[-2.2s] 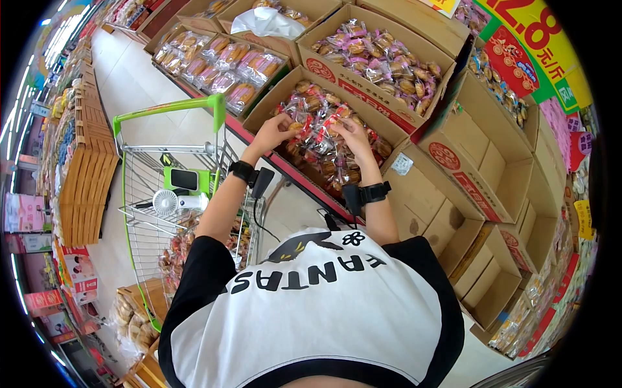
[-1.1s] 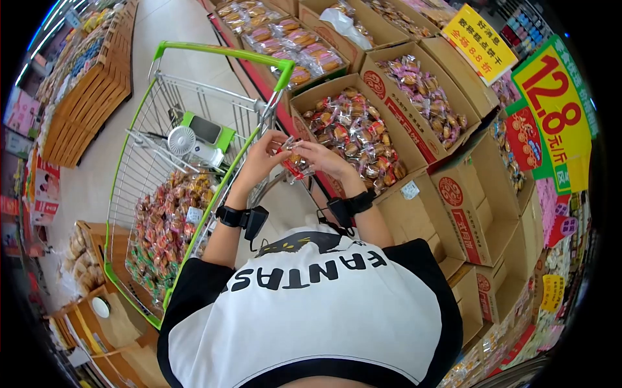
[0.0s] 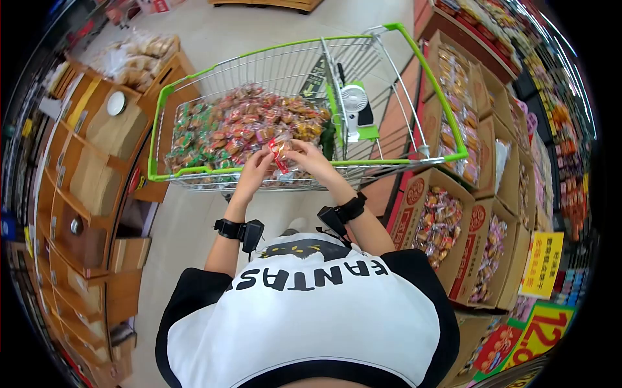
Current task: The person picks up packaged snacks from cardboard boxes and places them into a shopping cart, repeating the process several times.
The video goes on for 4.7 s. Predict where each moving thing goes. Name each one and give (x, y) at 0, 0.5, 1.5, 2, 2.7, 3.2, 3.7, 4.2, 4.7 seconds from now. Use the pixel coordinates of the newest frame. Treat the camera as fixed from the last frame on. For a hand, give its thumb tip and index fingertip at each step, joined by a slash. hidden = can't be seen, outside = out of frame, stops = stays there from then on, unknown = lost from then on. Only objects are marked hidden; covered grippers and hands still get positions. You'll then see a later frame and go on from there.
red-trimmed wrapped pastry packets: (280, 155) (232, 137) hidden hidden hidden hidden hidden hidden hidden
left hand: (273, 153)/(274, 148) (225, 139)/(228, 138) (299, 150)/(303, 149) (352, 161)/(357, 159) (403, 183)/(407, 183) (423, 200)/(425, 199) (438, 214)/(441, 212) (433, 215)/(432, 212) (420, 219)/(424, 216)
right hand: (286, 148)/(285, 140) (241, 137)/(242, 123) (307, 155)/(303, 150) (364, 166)/(362, 161) (410, 191)/(409, 184) (431, 204)/(430, 198) (445, 220)/(444, 215) (451, 236)/(451, 231) (448, 237)/(448, 233)

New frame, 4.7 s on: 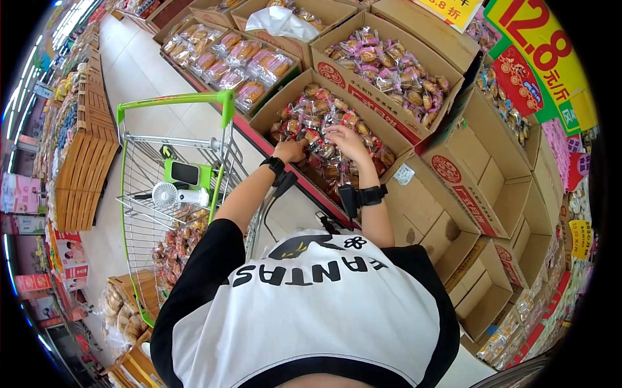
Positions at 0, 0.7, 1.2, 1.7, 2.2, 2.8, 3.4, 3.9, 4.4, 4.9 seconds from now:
red-trimmed wrapped pastry packets: hidden hidden hidden hidden (318, 147) (329, 144) (328, 148) (331, 135) (314, 120) (291, 127)
left hand: (303, 151)/(304, 142) (306, 156)/(310, 143) (306, 154)/(306, 145) (307, 130)/(305, 135) (309, 132)/(308, 138) (309, 144)/(311, 133) (312, 153)/(317, 143) (313, 137)/(319, 126) (302, 136)/(305, 114) (283, 157)/(277, 123)
right hand: (328, 133)/(327, 128) (326, 136)/(324, 132) (326, 136)/(324, 132) (323, 141)/(323, 137) (321, 142)/(323, 136) (330, 143)/(333, 139) (332, 141)/(335, 137) (343, 130)/(344, 129) (325, 121)/(327, 116) (301, 132)/(302, 112)

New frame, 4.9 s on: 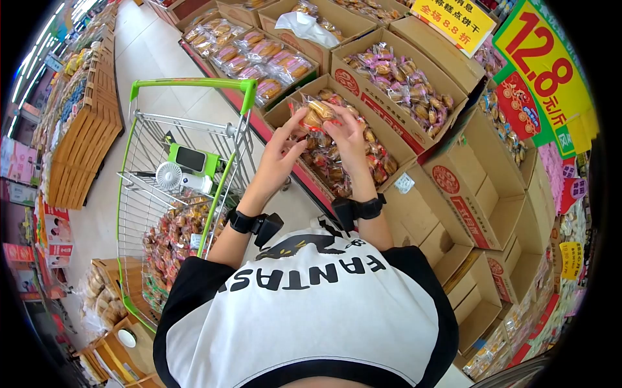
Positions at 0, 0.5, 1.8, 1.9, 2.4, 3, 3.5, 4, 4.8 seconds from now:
red-trimmed wrapped pastry packets: (316, 114) (286, 133) (181, 271) (184, 277) (142, 293) hidden hidden hidden hidden
left hand: (305, 142)/(304, 110) (282, 164)/(273, 127) (179, 280)/(171, 275) (182, 286)/(178, 282) (149, 307)/(147, 301) (181, 283)/(180, 277) (198, 241)/(200, 236) (229, 206)/(235, 201) (289, 156)/(295, 152)
right hand: (325, 120)/(328, 103) (278, 150)/(286, 112) (180, 271)/(179, 257) (181, 275)/(184, 265) (149, 285)/(141, 271) (182, 265)/(177, 261) (203, 236)/(198, 232) (242, 194)/(239, 186) (324, 138)/(325, 134)

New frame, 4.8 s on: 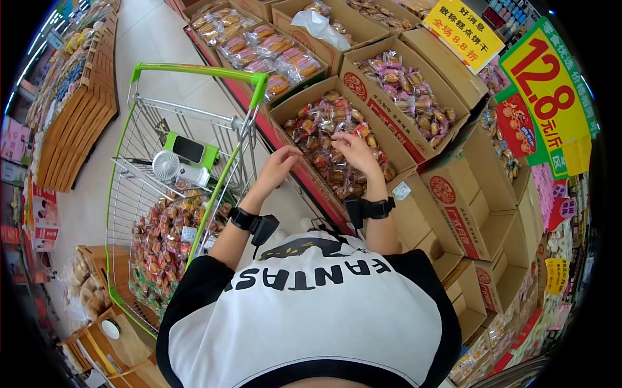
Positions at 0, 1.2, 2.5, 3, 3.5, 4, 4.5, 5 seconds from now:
red-trimmed wrapped pastry packets: hidden hidden (340, 136) (347, 143) (352, 145) (348, 146) (335, 140) (319, 142)
left hand: (296, 155)/(302, 152) (315, 130)/(310, 130) (329, 122)/(331, 126) (307, 129)/(302, 129) (305, 134)/(298, 133) (316, 120)/(308, 130) (319, 124)/(320, 133) (307, 146)/(301, 141)
right hand: (333, 141)/(333, 137) (348, 139)/(346, 137) (340, 132)/(341, 127) (343, 138)/(350, 130) (351, 140)/(355, 136) (353, 135)/(355, 136) (355, 130)/(352, 132) (343, 125)/(327, 130)

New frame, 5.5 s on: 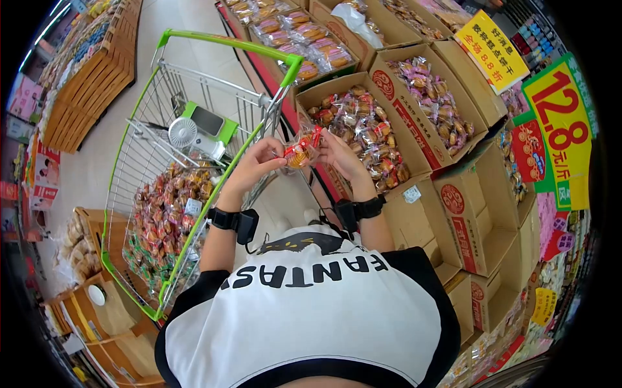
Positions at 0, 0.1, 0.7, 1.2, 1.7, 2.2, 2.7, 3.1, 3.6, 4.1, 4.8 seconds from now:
red-trimmed wrapped pastry packets: (302, 150) (291, 157) (226, 215) (198, 234) (180, 249) (111, 243) hidden hidden hidden hidden hidden
left hand: (284, 160)/(280, 153) (274, 167)/(271, 159) (216, 215)/(218, 206) (186, 235)/(179, 227) (175, 259)/(177, 252) (115, 266)/(115, 258) (165, 255)/(168, 250) (187, 223)/(192, 218) (226, 185)/(232, 182) (269, 164)/(276, 164) (324, 141)/(330, 141)
right hand: (326, 126)/(308, 129) (313, 132)/(298, 136) (224, 192)/(221, 196) (197, 239)/(192, 223) (173, 244)/(179, 238) (122, 233)/(119, 216) (175, 223)/(174, 224) (192, 207)/(189, 205) (241, 173)/(237, 170) (292, 158)/(287, 153) (376, 125)/(371, 123)

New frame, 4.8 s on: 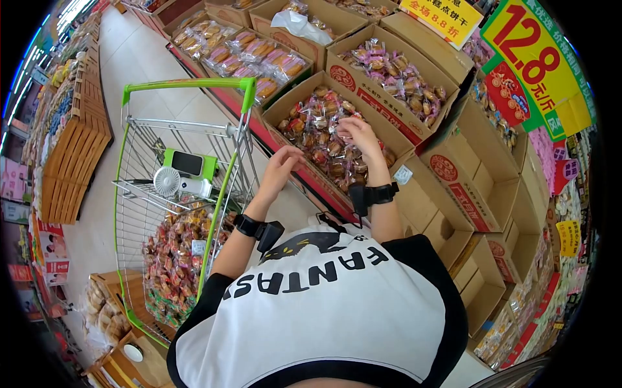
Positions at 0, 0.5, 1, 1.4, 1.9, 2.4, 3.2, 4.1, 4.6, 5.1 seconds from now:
red-trimmed wrapped pastry packets: hidden hidden hidden hidden hidden (344, 138) (348, 118) (255, 151) (211, 194) (184, 256)
left hand: (296, 154)/(302, 152) (331, 142)/(335, 141) (335, 144)/(335, 139) (340, 150)/(339, 150) (334, 150)/(330, 154) (338, 147)/(334, 151) (309, 130)/(313, 129) (239, 165)/(227, 153) (224, 215)/(212, 203) (191, 269)/(169, 268)
right hand: (343, 122)/(338, 121) (370, 130)/(369, 130) (344, 137)/(347, 135) (341, 136)/(343, 134) (343, 136)/(345, 140) (348, 133)/(350, 141) (348, 111)/(353, 117) (275, 139)/(259, 136) (217, 197)/(211, 181) (189, 246)/(185, 231)

